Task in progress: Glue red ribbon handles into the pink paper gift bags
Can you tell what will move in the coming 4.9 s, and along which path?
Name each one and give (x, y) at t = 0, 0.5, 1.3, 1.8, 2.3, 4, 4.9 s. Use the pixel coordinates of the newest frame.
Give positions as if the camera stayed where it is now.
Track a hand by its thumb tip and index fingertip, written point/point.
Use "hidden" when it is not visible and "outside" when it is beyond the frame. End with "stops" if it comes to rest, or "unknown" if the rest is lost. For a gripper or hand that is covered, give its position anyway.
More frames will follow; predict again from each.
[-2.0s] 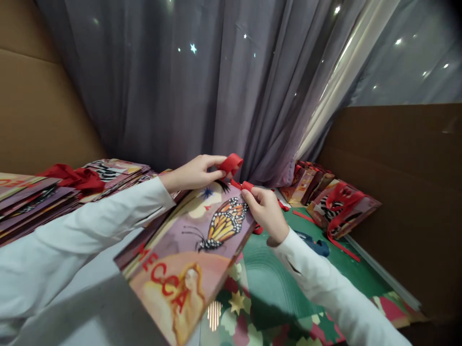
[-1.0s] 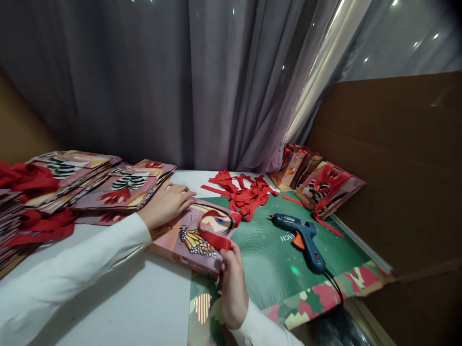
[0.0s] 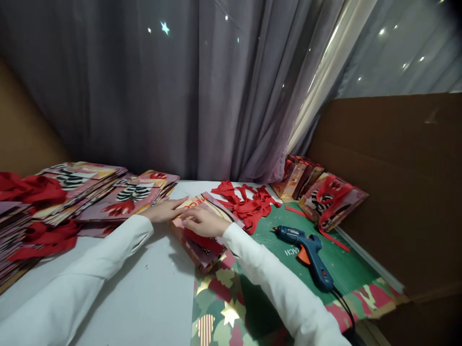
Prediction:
pink butterfly paper gift bag: (205, 235) (201, 228) (202, 222) (206, 228) (203, 226) (194, 209) (203, 206)
red ribbon strip: hidden hidden (244, 201) (273, 197) (251, 281) (221, 261) (218, 265)
left hand: (188, 208)/(188, 199) (221, 298)/(224, 297) (206, 238)/(208, 241) (197, 204)/(191, 202) (235, 306)/(230, 283) (206, 255)/(210, 248) unknown
right hand: (181, 224)/(176, 227) (219, 191)/(215, 195) (238, 193)/(239, 196) (291, 146)/(279, 150) (243, 220)/(247, 231) (198, 231)/(199, 235) (200, 242)/(202, 251)

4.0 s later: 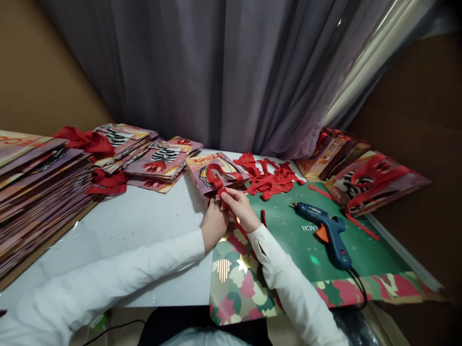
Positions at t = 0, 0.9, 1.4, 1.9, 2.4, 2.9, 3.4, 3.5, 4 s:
pink butterfly paper gift bag: (215, 175) (223, 173) (228, 172) stops
red ribbon strip: (238, 221) (235, 225) (239, 223) (239, 222) (239, 223) (239, 224) (241, 227) (241, 228) (241, 232)
right hand: (219, 191)/(219, 196) (219, 203)/(221, 211) (224, 201)/(223, 209) (227, 200)/(224, 208) (228, 200)/(228, 206) (231, 199)/(232, 208) (235, 196)/(234, 208) (235, 196)/(233, 207) (230, 201)/(231, 208)

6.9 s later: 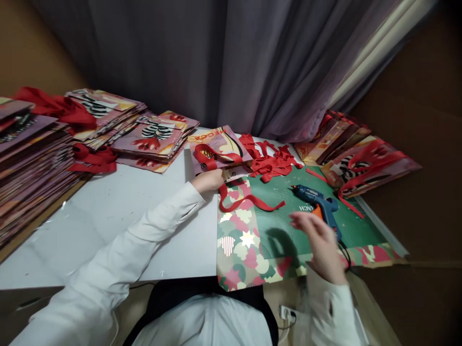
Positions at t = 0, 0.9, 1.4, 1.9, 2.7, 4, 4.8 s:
pink butterfly paper gift bag: hidden (216, 146) (219, 152) (222, 158) hidden (226, 160) (223, 160)
red ribbon strip: hidden (257, 210) (250, 214) (239, 222) (240, 222) (238, 224) (237, 225)
right hand: (300, 217)/(294, 216) (298, 246)/(296, 257) (282, 196)/(281, 194) (233, 184)/(235, 192) (235, 184)/(236, 196) (239, 182)/(239, 189) (242, 179)/(240, 192)

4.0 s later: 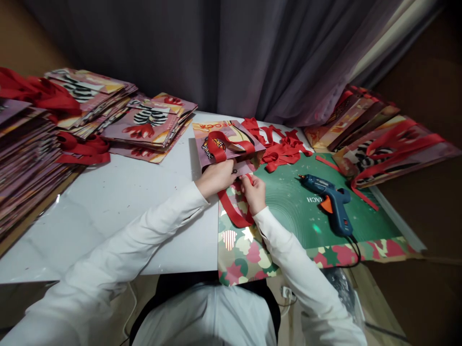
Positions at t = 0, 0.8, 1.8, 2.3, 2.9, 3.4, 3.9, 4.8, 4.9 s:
pink butterfly paper gift bag: (226, 148) (223, 148) (230, 155) (232, 155) (232, 152) (227, 157) (232, 157) stops
red ribbon strip: (239, 220) (238, 223) (227, 227) stops
left hand: (235, 175)/(233, 171) (229, 182)/(225, 183) (221, 204)/(234, 199) (215, 202)/(234, 195) stops
right hand: (241, 172)/(241, 180) (244, 169)/(242, 184) (257, 160)/(252, 160) (244, 195)/(243, 186) (251, 199)/(253, 188) (229, 142)/(220, 139) (221, 232)/(220, 215) (240, 227)/(239, 207) (251, 213)/(248, 197)

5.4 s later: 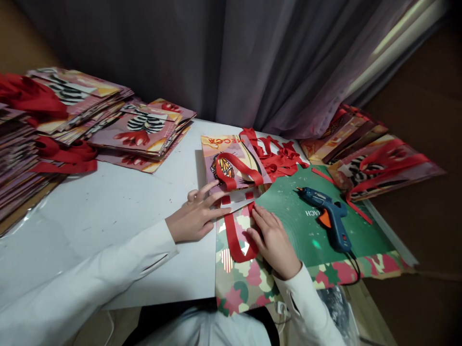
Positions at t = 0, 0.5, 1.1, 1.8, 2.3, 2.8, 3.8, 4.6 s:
blue hot glue gun: (329, 211) (327, 208) (332, 214) (275, 205) (263, 196) (262, 196) (264, 194) (274, 198)
right hand: (253, 227)/(252, 209) (325, 227)/(336, 230) (321, 245)/(321, 237) (280, 228)/(276, 223) (265, 219)/(260, 205) (268, 220)/(266, 215) (268, 218)/(264, 213) (283, 219)/(282, 219)

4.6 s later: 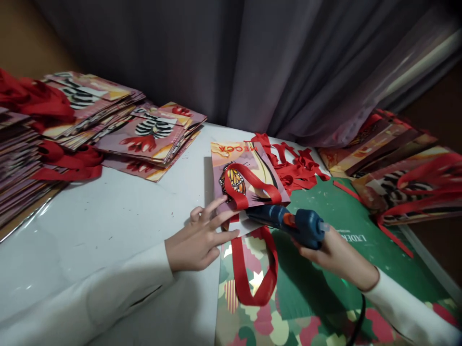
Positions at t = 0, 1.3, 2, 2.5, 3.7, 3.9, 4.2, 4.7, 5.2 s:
pink butterfly paper gift bag: (245, 179) (234, 180) (234, 180) (237, 183) (240, 179) (242, 179) (243, 180) (246, 181) (246, 183)
blue hot glue gun: (292, 223) (290, 222) (304, 230) (356, 257) (306, 215) (305, 215) (307, 215) (365, 248) (345, 242)
right hand: (302, 248)/(301, 248) (317, 236)/(308, 229) (328, 254)/(323, 251) (334, 287)/(351, 287) (329, 236)/(339, 238) (329, 236)/(338, 238) (330, 239)/(335, 236) (353, 271)/(375, 277) (334, 254)/(340, 249)

